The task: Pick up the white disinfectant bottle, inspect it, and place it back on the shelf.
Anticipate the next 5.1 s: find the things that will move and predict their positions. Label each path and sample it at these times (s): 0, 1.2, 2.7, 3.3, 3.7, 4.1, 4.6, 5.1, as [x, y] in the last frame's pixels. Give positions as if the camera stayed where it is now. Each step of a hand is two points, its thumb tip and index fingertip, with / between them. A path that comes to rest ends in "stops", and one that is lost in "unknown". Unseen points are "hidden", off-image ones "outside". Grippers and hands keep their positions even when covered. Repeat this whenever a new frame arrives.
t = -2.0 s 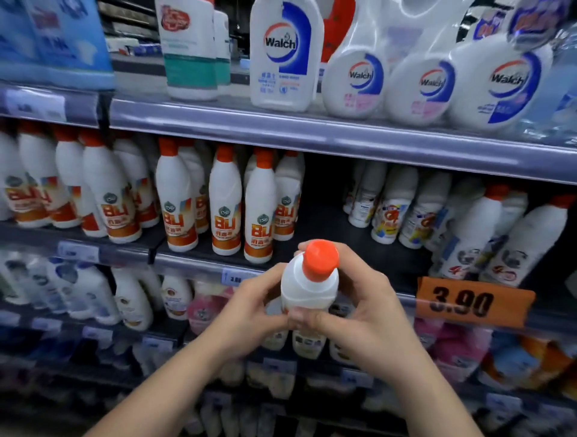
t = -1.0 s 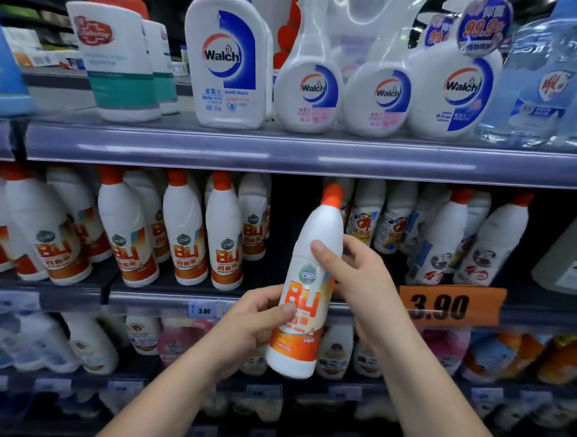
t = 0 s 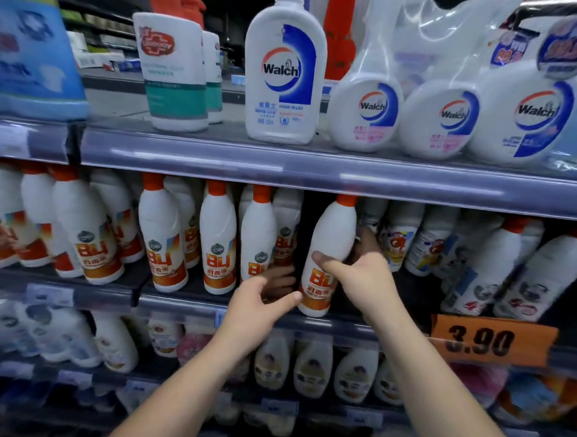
white disinfectant bottle with orange cap: [327, 257] [311, 232] stops
white disinfectant bottle with orange cap: [258, 234] [259, 244] [352, 351] [264, 321] [294, 308] [292, 306] [255, 272] [252, 241]
left hand: [298, 292]/[293, 269] [224, 297]/[229, 288] [354, 373]/[352, 331] [241, 334]/[295, 329] [287, 359]/[281, 301] [286, 348]/[278, 314] [262, 318]/[264, 289] [214, 296]/[220, 284]
right hand: [312, 255]/[335, 233] [239, 251]/[266, 229] [358, 337]/[357, 256] [305, 287]/[304, 262] [294, 286]/[302, 260] [313, 277]/[299, 258] [255, 278]/[273, 248] [260, 253]/[276, 223]

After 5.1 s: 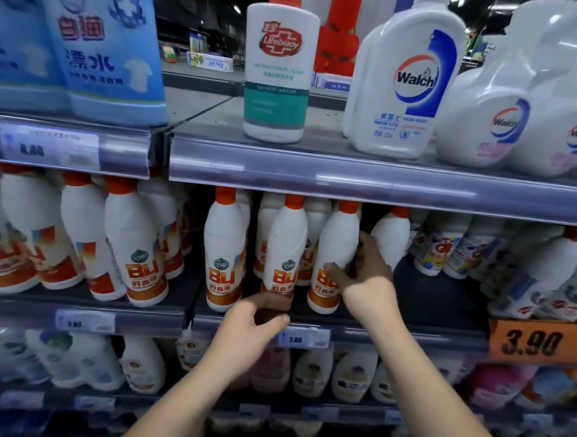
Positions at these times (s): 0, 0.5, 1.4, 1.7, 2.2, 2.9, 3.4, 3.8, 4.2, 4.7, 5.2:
white disinfectant bottle with orange cap: [334, 258] [338, 245] stops
white disinfectant bottle with orange cap: [285, 249] [285, 249] [292, 299] [306, 339] [335, 340] [303, 360] [299, 329] [290, 294] [282, 263] [286, 251] [289, 238]
left hand: [284, 315]/[288, 303] [272, 315]/[279, 309] [299, 348]/[292, 301] [318, 378]/[320, 346] [346, 414]/[339, 368] [294, 381]/[308, 352] [298, 390]/[285, 348] [276, 341]/[277, 293] [234, 317]/[232, 289] [216, 314]/[222, 309] [192, 329]/[199, 322]
right hand: [327, 267]/[344, 235] [326, 268]/[336, 261] [277, 300]/[312, 279] [317, 327]/[313, 285] [360, 329]/[333, 280] [303, 424]/[284, 318] [342, 282]/[305, 271] [283, 313]/[308, 255] [265, 284]/[292, 254] [275, 262]/[298, 237] [207, 259]/[233, 242]

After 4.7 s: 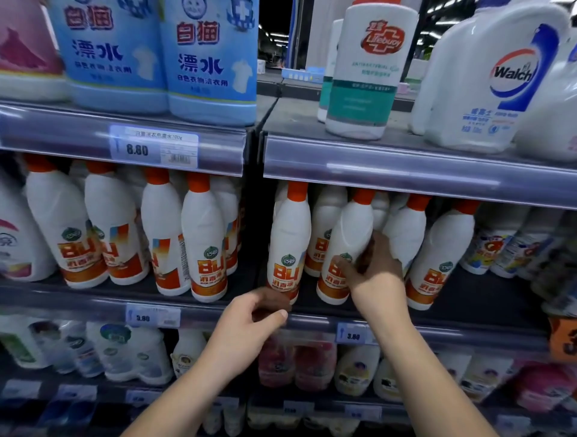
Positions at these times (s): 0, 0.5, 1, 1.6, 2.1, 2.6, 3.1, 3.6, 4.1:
white disinfectant bottle with orange cap: [346, 248] [353, 237] stops
white disinfectant bottle with orange cap: [288, 243] [288, 246] [303, 259] [313, 400] outside [304, 401] [190, 335] [210, 312] [299, 329]
left hand: [283, 309]/[290, 305] [258, 324]/[266, 317] [288, 328]/[272, 273] outside/[313, 398] outside/[319, 363] outside/[289, 353] [168, 367]/[201, 327] [224, 358]/[257, 304] [307, 373]/[303, 316]
right hand: [337, 259]/[357, 235] [273, 256]/[296, 240] [283, 277]/[317, 253] [331, 327]/[309, 310] outside/[333, 364] [335, 351]/[320, 286] [246, 276]/[229, 264] [203, 313]/[247, 271] [292, 321]/[324, 263]

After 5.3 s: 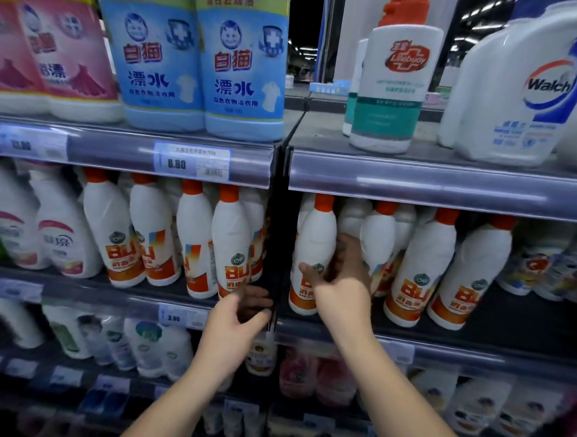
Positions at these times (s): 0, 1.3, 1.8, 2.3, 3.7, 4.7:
white disinfectant bottle with orange cap: [232, 241] [223, 272] [74, 342] [61, 341] [89, 336] [167, 298]
left hand: [264, 312]/[266, 295] [149, 323]/[145, 306] [57, 370]/[121, 339] [64, 407]/[104, 330] [52, 317]/[123, 322] [171, 342]/[181, 286]
right hand: [301, 264]/[329, 239] [203, 292]/[224, 264] [81, 311]/[125, 283] [10, 355]/[64, 293] [78, 287]/[162, 268] [131, 337]/[160, 258]

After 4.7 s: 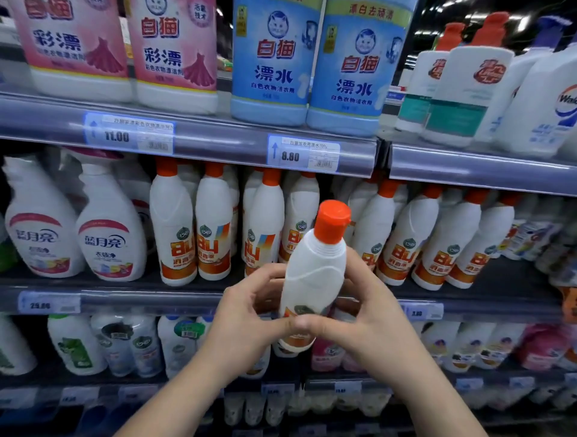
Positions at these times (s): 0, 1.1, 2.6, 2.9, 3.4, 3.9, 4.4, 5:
white disinfectant bottle with orange cap: [313, 278] [315, 232] [318, 221] stops
white disinfectant bottle with orange cap: [264, 223] [264, 223] [222, 312] [245, 315] [280, 288] [276, 304] [268, 286] [280, 284]
left hand: [317, 317]/[305, 269] [271, 298]/[280, 285] [243, 356]/[237, 268] [248, 345]/[256, 297] [290, 325]/[278, 259] [273, 280]/[285, 260] [291, 288]/[247, 220] [295, 335]/[254, 251]
right hand: [294, 315]/[310, 243] [303, 234]/[327, 212] [207, 344]/[228, 274] [223, 353]/[245, 265] [278, 263]/[285, 229] [283, 255]/[271, 252] [275, 255]/[271, 238] [298, 278]/[281, 239]

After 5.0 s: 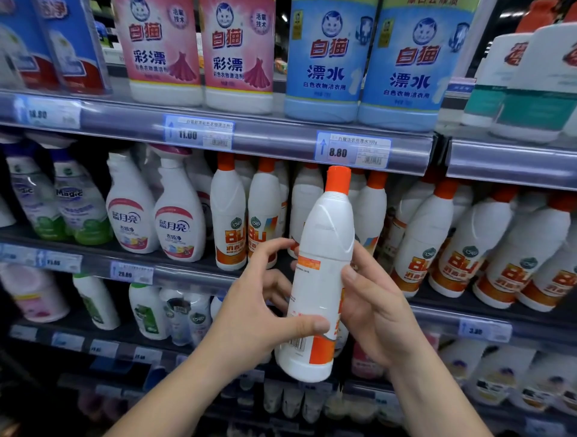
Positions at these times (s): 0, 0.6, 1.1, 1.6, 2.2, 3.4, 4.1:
white disinfectant bottle with orange cap: [318, 275] [297, 282] [305, 273] [312, 221] [306, 225] [305, 203] [305, 203]
white disinfectant bottle with orange cap: [263, 212] [263, 212] [263, 212] [263, 212] [263, 212] [261, 219] [280, 290]
left hand: [329, 326]/[297, 242] [307, 318]/[299, 259] [304, 298]/[300, 259] [262, 266]/[265, 253] [250, 267]/[256, 265] [228, 264]/[227, 247] [288, 327]/[280, 275]
right hand: [337, 271]/[324, 234] [291, 309]/[299, 238] [287, 295]/[305, 238] [294, 236]/[321, 223] [290, 229]/[321, 204] [245, 235]/[273, 201] [253, 326]/[286, 253]

